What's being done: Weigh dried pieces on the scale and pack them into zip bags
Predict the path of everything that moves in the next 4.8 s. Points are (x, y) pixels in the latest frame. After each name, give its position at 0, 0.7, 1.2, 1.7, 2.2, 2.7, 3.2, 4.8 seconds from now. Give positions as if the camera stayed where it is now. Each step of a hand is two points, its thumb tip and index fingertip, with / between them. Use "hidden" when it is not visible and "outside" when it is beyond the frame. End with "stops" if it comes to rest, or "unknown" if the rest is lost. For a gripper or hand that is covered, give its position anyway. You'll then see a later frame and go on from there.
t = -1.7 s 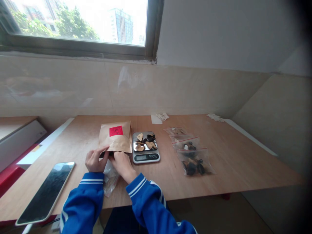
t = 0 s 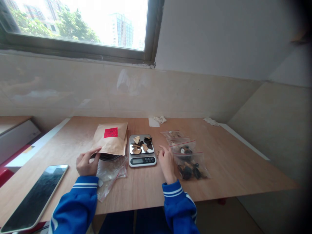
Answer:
left hand: (98, 152)/(97, 148) (98, 152)/(98, 148) (99, 151)/(99, 148) (98, 152)/(98, 148) (99, 151)/(99, 148) (99, 152)/(99, 148) (100, 152)/(100, 149) (103, 154)/(103, 151)
right hand: (163, 151)/(159, 145) (155, 152)/(150, 145) (157, 153)/(151, 146) (157, 146)/(152, 140) (155, 143)/(153, 141) (152, 147)/(147, 143) (146, 155)/(137, 152) (106, 157)/(102, 155)

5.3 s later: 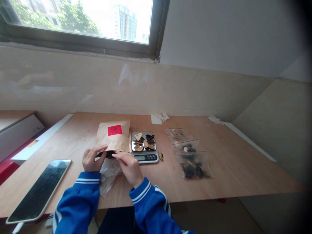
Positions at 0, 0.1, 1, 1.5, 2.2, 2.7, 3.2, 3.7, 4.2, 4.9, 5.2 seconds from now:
brown paper pouch with red label: (114, 136) (114, 136) (114, 136) (114, 136) (114, 137) (114, 137) (114, 136) (114, 136) (114, 136) (109, 133) (109, 133)
dark brown dried peel piece: hidden hidden (152, 148) (167, 147) (166, 145) (165, 145) (165, 145) (165, 145) (166, 145) (166, 142) (167, 147)
left hand: (105, 150)/(105, 147) (104, 150)/(105, 147) (104, 150)/(104, 147) (104, 150)/(105, 147) (105, 151)/(105, 148) (105, 150)/(105, 148) (105, 151)/(105, 147) (104, 151)/(105, 147) (104, 151)/(105, 147) (96, 148)/(98, 144) (94, 149)/(97, 143)
right hand: (118, 159)/(111, 156) (121, 161)/(116, 158) (156, 153)/(152, 150) (171, 148)/(173, 140) (169, 148)/(169, 143) (156, 142)/(161, 138) (164, 141)/(161, 139) (166, 147)/(164, 142) (168, 148)/(164, 142) (172, 144)/(169, 141) (169, 146)/(165, 143)

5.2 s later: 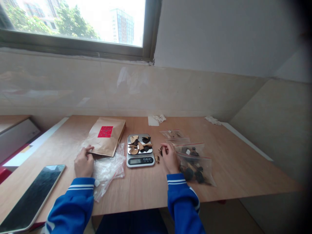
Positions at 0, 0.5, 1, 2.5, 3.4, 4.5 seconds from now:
left hand: (89, 154)/(93, 147) (90, 154)/(95, 148) (91, 154)/(97, 151) (93, 155)/(98, 156) stops
right hand: (165, 148)/(162, 145) (152, 147)/(148, 144) (132, 145)/(131, 144) (162, 160)/(158, 155) (162, 152)/(160, 146) (164, 146)/(162, 146)

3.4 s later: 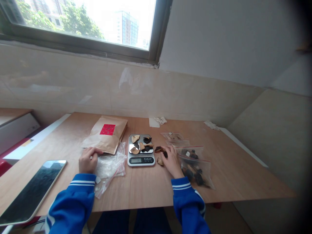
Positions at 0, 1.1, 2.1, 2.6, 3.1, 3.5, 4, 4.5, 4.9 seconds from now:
clear zip bag: hidden hidden (110, 170) (104, 170) (117, 170) (128, 168) (121, 153) (121, 151) (121, 150)
left hand: (95, 153)/(101, 154) (96, 153)/(102, 154) (102, 157)/(107, 159) (112, 177)/(114, 166) (119, 173)/(121, 162) (121, 172)/(123, 167) (109, 154)/(110, 153) unknown
right hand: (163, 153)/(161, 147) (165, 148)/(163, 147) (162, 159)/(158, 157) (165, 166)/(161, 165) (143, 177)/(137, 173) (129, 167)/(134, 174) (152, 152)/(147, 151) (142, 147)/(147, 143) (144, 148)/(145, 144)

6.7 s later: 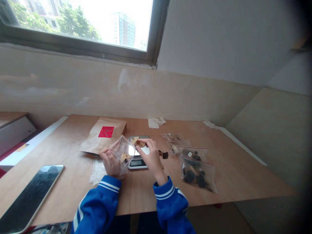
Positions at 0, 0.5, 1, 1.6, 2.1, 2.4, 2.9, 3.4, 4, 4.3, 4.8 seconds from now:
pale triangular dried peel piece: (135, 140) (135, 140) (134, 140) (134, 141) (133, 134) (122, 146) hidden hidden hidden hidden hidden
dark curled dried peel piece: (147, 141) (147, 141) (147, 141) (147, 141) (147, 141) (147, 141) (147, 141) (144, 143) (125, 144) (128, 143) (121, 141)
right hand: (139, 148)/(138, 142) (137, 151)/(133, 147) (140, 139)/(136, 136) (135, 144)/(133, 140) (137, 138)/(137, 135) (123, 147)/(120, 146) (131, 141)/(126, 139) (144, 144)/(142, 141) (126, 144)/(123, 141) (125, 144)/(124, 140) (120, 137)/(118, 137)

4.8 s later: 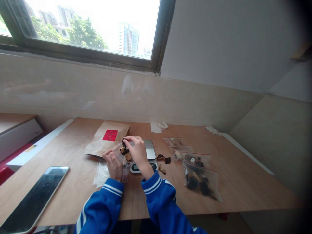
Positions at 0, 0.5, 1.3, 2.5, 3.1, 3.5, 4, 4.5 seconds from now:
clear zip bag: (124, 157) (124, 157) (145, 173) (148, 179) stops
left hand: (111, 153)/(112, 152) (109, 154)/(110, 153) (130, 163)/(135, 160) (133, 171)/(138, 165) (131, 170)/(131, 165) (128, 171)/(128, 167) (130, 171)/(129, 168) (132, 172)/(129, 170)
right hand: (125, 140)/(123, 140) (131, 157)/(136, 149) (166, 167)/(155, 161) (170, 169)/(161, 160) (170, 172)/(164, 169) (168, 172)/(164, 167) (170, 171)/(167, 168) (166, 171)/(164, 168)

